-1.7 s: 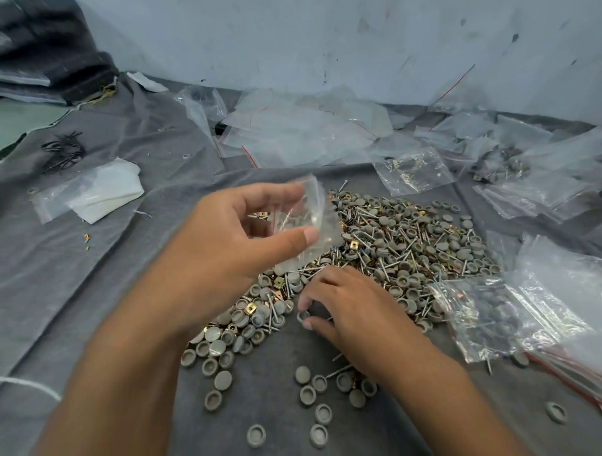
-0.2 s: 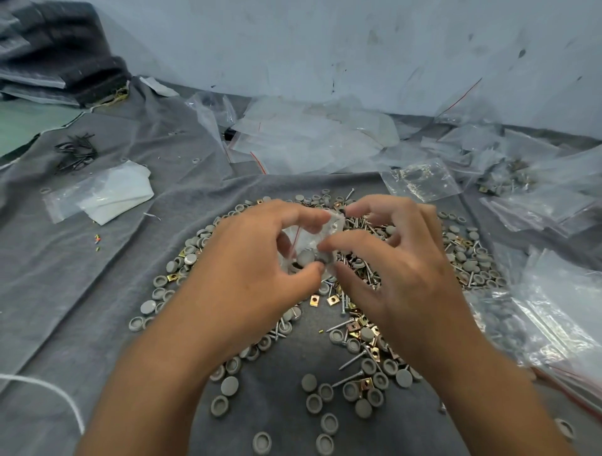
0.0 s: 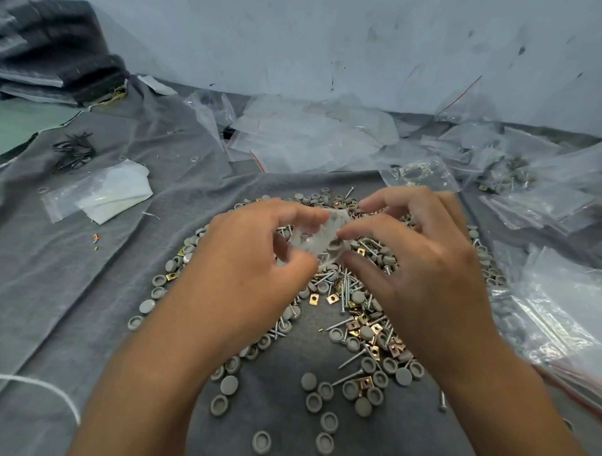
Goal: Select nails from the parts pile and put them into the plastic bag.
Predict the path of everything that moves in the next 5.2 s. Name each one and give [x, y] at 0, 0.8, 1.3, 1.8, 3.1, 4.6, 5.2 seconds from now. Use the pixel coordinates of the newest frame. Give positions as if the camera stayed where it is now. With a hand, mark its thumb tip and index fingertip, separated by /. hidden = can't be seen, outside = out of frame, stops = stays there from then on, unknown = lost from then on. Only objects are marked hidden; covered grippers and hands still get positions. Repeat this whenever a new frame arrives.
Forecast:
clear zip bag of nails: [318, 239] [272, 204] [296, 231] [303, 235] [311, 231] [323, 250] [313, 239]
grey plastic cap: hidden [265, 323] [335, 223] hidden hidden hidden hidden
left hand: [309, 250]/[339, 215] [267, 214]/[276, 174] [301, 254]/[305, 204] [313, 252]/[313, 201] [318, 251]/[316, 204] [336, 266]/[338, 223] [324, 259]/[324, 210]
right hand: [338, 247]/[349, 232] [257, 323]/[255, 301] [331, 229]/[336, 221] [365, 222]/[370, 220] [347, 278]/[355, 269] [333, 239]/[335, 224] [285, 316]/[300, 300]

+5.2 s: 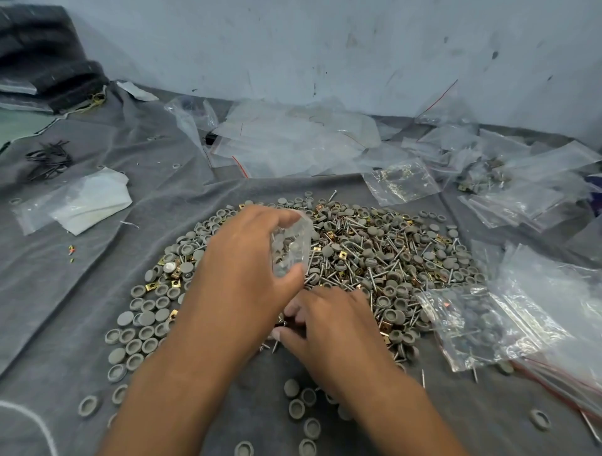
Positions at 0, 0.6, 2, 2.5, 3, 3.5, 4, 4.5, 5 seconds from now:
clear zip bag of nails: [292, 244] [274, 234] [283, 241] [280, 241] [281, 241] [291, 249] [313, 262] [306, 262] [306, 258]
steel nail: hidden hidden hidden hidden [271, 329] [346, 246] [316, 259] hidden hidden
left hand: [303, 265]/[302, 215] [287, 254]/[282, 206] [292, 259]/[289, 207] [290, 257]/[288, 209] [290, 257]/[286, 210] [304, 268]/[302, 216] [322, 279]/[324, 230] [324, 280]/[323, 229] [319, 276]/[317, 225]
right hand: [267, 323]/[282, 306] [263, 329]/[280, 328] [270, 314]/[272, 312] [289, 302]/[287, 309] [261, 335]/[274, 337] [353, 253]/[354, 267] [321, 266]/[324, 273] [320, 248]/[330, 246] [319, 384]/[317, 360]

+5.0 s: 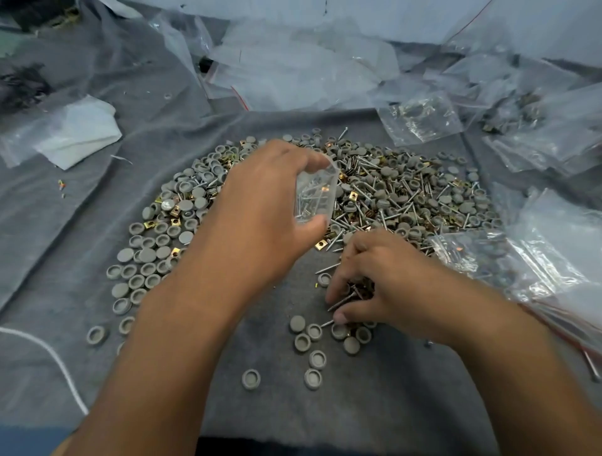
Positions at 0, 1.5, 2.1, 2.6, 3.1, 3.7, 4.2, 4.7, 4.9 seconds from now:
clear zip bag of nails: [316, 193] [325, 203] [325, 200] [273, 118] [284, 187] [302, 203] [299, 201] [303, 208] [299, 207]
steel nail: [341, 302] [348, 204] hidden hidden hidden hidden hidden hidden hidden
steel nail: [329, 322] [368, 206] hidden hidden hidden hidden hidden hidden hidden
square brass nut: [321, 244] [321, 244] [321, 244] [321, 244] [323, 237] [325, 229] [322, 231] [316, 193] [303, 204]
left hand: [329, 212]/[329, 155] [336, 220]/[340, 166] [339, 221]/[341, 165] [286, 141]/[255, 69] [284, 185]/[292, 153] [305, 215]/[308, 176] [301, 202]/[311, 174] [315, 219]/[314, 175] [311, 218]/[312, 178]
right hand: [326, 320]/[324, 299] [351, 206]/[348, 200] [350, 189]/[356, 183] [346, 246]/[344, 245] [315, 239]/[319, 231] [327, 236]/[326, 221] [316, 231]/[320, 218] [323, 194]/[317, 189] [313, 206]/[314, 198]

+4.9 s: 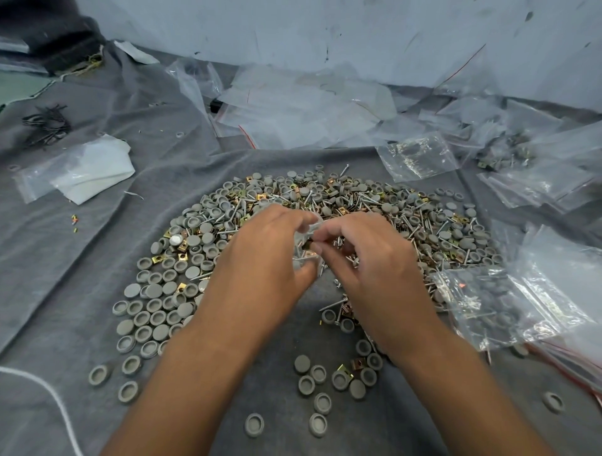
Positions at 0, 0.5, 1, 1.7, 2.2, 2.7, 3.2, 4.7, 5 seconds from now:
clear zip bag of nails: [304, 245] [306, 241] [304, 239] [295, 235] [291, 234] [289, 232] [295, 236] [288, 228] [287, 229]
square brass nut: [307, 282] [307, 282] [307, 282] [307, 282] [310, 269] [312, 250] hidden hidden hidden
left hand: [316, 256]/[316, 217] [317, 252]/[315, 209] [316, 250]/[312, 208] [305, 255]/[298, 204] [306, 253]/[295, 202] [308, 248]/[295, 200] [314, 250]/[310, 206] [301, 248]/[293, 201] [303, 248]/[295, 200]
right hand: [318, 245]/[318, 238] [358, 211]/[360, 205] [326, 266]/[334, 257] [301, 277]/[308, 276] [303, 270]/[310, 262] [320, 239]/[316, 242] [300, 244]/[301, 232] [315, 241]/[318, 240] [323, 242]/[321, 245]

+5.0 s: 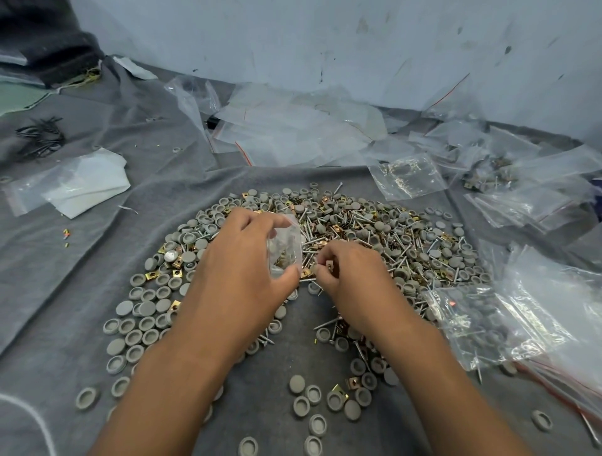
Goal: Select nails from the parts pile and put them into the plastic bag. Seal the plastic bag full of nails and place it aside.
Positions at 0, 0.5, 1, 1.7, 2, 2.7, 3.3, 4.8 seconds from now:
clear zip bag of nails: [284, 247] [288, 257] [286, 262] [289, 244] [298, 237] [329, 244] [331, 251] [339, 260]
left hand: [299, 267]/[292, 220] [308, 263]/[301, 219] [306, 264]/[304, 228] [320, 254]/[304, 210] [296, 251]/[316, 210] [303, 216]/[287, 208] [319, 219]/[295, 205] [320, 211]/[287, 204]
right hand: [318, 260]/[316, 263] [297, 246]/[292, 245] [285, 242]/[288, 235] [359, 202]/[359, 207] [326, 229]/[316, 193] [371, 204]/[358, 210] [348, 224]/[367, 200] [356, 229]/[377, 185]

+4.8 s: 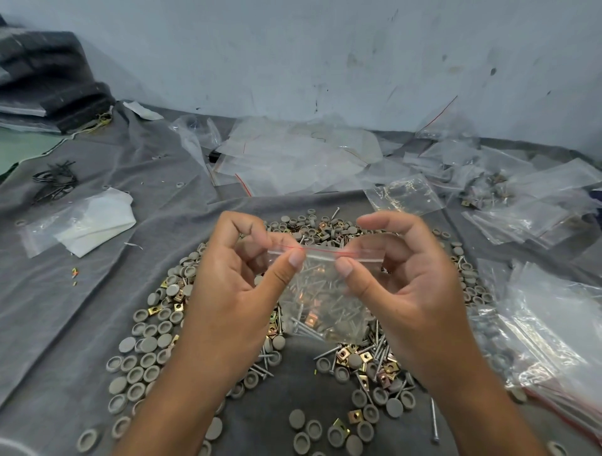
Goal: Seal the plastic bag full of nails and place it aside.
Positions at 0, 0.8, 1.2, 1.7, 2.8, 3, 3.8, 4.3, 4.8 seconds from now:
clear zip bag of nails: [325, 294] [318, 303] [318, 309] [319, 308] [326, 308] [331, 309] [453, 174] [489, 189] [489, 189]
empty clear zip bag: [515, 346] [515, 346] [515, 346] [515, 346] [515, 346] [515, 346] [515, 346] [515, 346] [494, 351]
left hand: [305, 248]/[273, 243] [323, 270]/[284, 246] [320, 274]/[285, 249] [321, 275]/[283, 247] [315, 265]/[253, 253] [309, 276]/[245, 264] [296, 239]/[270, 203] [282, 240]/[267, 208] [301, 249]/[291, 226]
right hand: [340, 264]/[358, 221] [330, 269]/[354, 225] [324, 277]/[353, 225] [331, 275]/[357, 225] [351, 273]/[384, 227] [354, 277]/[386, 241] [476, 141]/[468, 134] [485, 349]/[494, 304] [486, 352]/[503, 353]

